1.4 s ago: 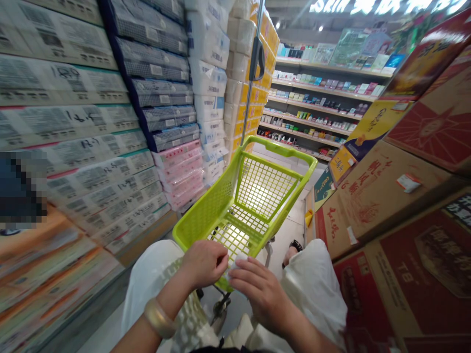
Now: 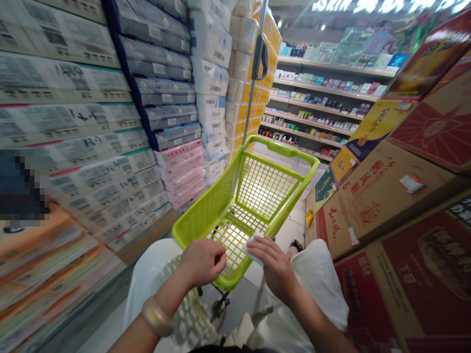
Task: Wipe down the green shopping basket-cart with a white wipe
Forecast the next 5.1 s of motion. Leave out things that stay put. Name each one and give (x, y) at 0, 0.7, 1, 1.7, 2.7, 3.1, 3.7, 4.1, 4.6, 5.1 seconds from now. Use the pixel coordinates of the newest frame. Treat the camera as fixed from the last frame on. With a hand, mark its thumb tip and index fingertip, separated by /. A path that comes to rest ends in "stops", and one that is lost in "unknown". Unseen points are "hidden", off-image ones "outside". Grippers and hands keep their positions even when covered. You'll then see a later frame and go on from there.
white wipe: (252, 245) (239, 259) (252, 244) (256, 240) (245, 248) (258, 236) (263, 226) (250, 235) (245, 234) (251, 225)
left hand: (224, 256)/(216, 266) (224, 255)/(216, 265) (223, 255)/(216, 265) (222, 256)/(215, 266) (220, 255)/(213, 266) (220, 257)/(213, 267) (214, 248)/(207, 260) (230, 243)/(226, 238) (242, 260)/(239, 253) (233, 249)/(235, 242)
right hand: (260, 259)/(245, 253) (249, 278)/(233, 273) (260, 259)/(244, 252) (263, 254)/(248, 246) (254, 265)/(237, 258) (266, 246)/(251, 237) (269, 235)/(255, 229) (255, 246)/(240, 235) (255, 248)/(238, 238) (258, 236)/(243, 225)

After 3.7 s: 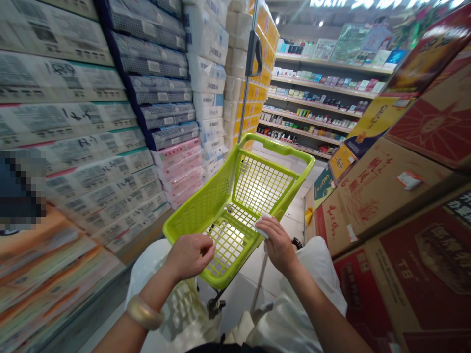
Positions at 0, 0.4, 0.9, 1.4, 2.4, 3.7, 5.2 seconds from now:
green shopping basket-cart: (235, 208) (235, 210) (236, 210) (240, 207) (249, 212) stops
white wipe: (261, 225) (248, 233) (244, 233) (249, 224) (255, 237) (250, 245) (267, 235)
left hand: (213, 247)/(206, 259) (228, 242)/(225, 237) (241, 259)/(238, 251) (232, 247)/(234, 241) (236, 260)/(238, 255) (236, 265)/(238, 262) (235, 264)/(238, 259)
right hand: (267, 234)/(253, 227) (254, 245)/(239, 233) (253, 246)/(237, 237) (256, 234)/(241, 223) (266, 250)/(250, 235) (261, 260)/(245, 247) (272, 250)/(257, 235)

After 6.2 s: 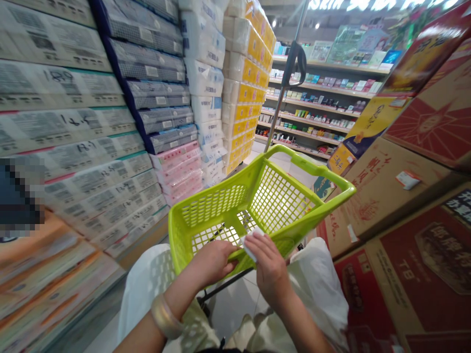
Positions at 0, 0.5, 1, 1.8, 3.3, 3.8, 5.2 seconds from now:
white wipe: (250, 242) (249, 235) (261, 222) (295, 222) (267, 234) (261, 237) (281, 231)
left hand: (235, 263)/(236, 261) (231, 258)/(228, 256) (252, 242)/(245, 223) (255, 247)/(253, 240) (255, 253)/(253, 239) (252, 252)/(248, 246) (254, 253)/(255, 237)
right hand: (262, 253)/(245, 240) (260, 246)/(244, 235) (268, 235)/(253, 222) (299, 238)/(285, 220) (273, 249)/(258, 237) (267, 252)/(252, 238) (287, 245)/(272, 231)

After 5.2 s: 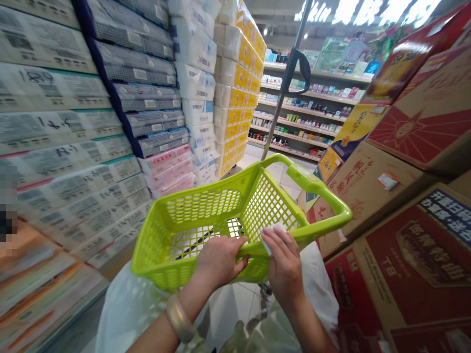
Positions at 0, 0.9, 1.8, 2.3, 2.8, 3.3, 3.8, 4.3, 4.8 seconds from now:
green shopping basket-cart: (234, 220) (231, 214) (238, 211) (242, 203) (242, 204) (237, 210) (229, 208) (231, 201) (229, 198)
white wipe: (272, 234) (268, 224) (315, 218) (286, 223) (289, 231) (300, 241) (321, 234) (294, 239) (292, 225)
left hand: (246, 257)/(246, 241) (228, 236)/(226, 232) (230, 227)/(228, 224) (283, 239)/(275, 208) (279, 244)/(269, 219) (283, 255)/(271, 235) (272, 253)/(261, 230) (262, 248)/(254, 228) (257, 250)/(250, 226)
right hand: (277, 248)/(263, 235) (276, 237)/(259, 224) (319, 221)/(307, 213) (298, 231)/(281, 221) (301, 248)/(282, 234) (311, 258)/(291, 242) (322, 249)/(306, 233) (303, 245)/(290, 237) (301, 239)/(292, 231)

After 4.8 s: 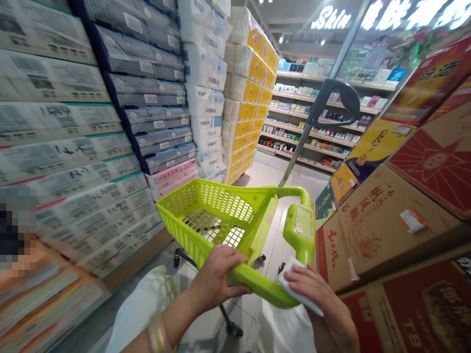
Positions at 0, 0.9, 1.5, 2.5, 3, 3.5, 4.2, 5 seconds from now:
green shopping basket-cart: (228, 228) (224, 242) (212, 259) (206, 266) (207, 269) (210, 270) (227, 275) (236, 252)
white wipe: (292, 279) (277, 311) (280, 336) (284, 349) (307, 339) (309, 322) (298, 303) (277, 270)
left hand: (253, 296)/(248, 264) (252, 300)/(247, 268) (245, 315)/(240, 280) (242, 327)/(236, 289) (237, 325)/(237, 292) (229, 314)/(237, 297) (222, 314)/(230, 269) (244, 316)/(230, 301)
right hand: (301, 301)/(290, 289) (295, 327)/(271, 312) outside/(271, 344) outside/(269, 344) (312, 352)/(290, 334) (315, 334)/(299, 319) (309, 332)/(287, 308) (281, 286)/(260, 270)

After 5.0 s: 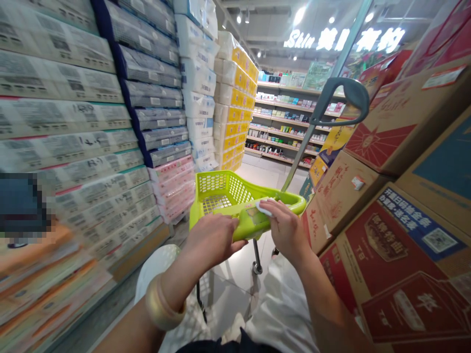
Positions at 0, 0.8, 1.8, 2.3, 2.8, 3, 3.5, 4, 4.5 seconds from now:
white wipe: (264, 206) (262, 203) (281, 224) (267, 223) (260, 218) (279, 209) (244, 219) (240, 221) (276, 218)
left hand: (245, 242)/(234, 236) (240, 244)/(228, 239) (239, 245)/(228, 240) (239, 245)/(228, 239) (239, 244)/(227, 239) (238, 245)/(226, 241) (237, 245)/(226, 238) (233, 244)/(221, 236) (213, 219)/(209, 223)
right hand: (267, 215)/(253, 208) (262, 205)/(253, 208) (282, 237)/(273, 221) (275, 236)/(263, 222) (270, 228)/(256, 217) (279, 217)/(270, 206) (255, 228)/(239, 217) (250, 231)/(231, 222) (281, 229)/(269, 217)

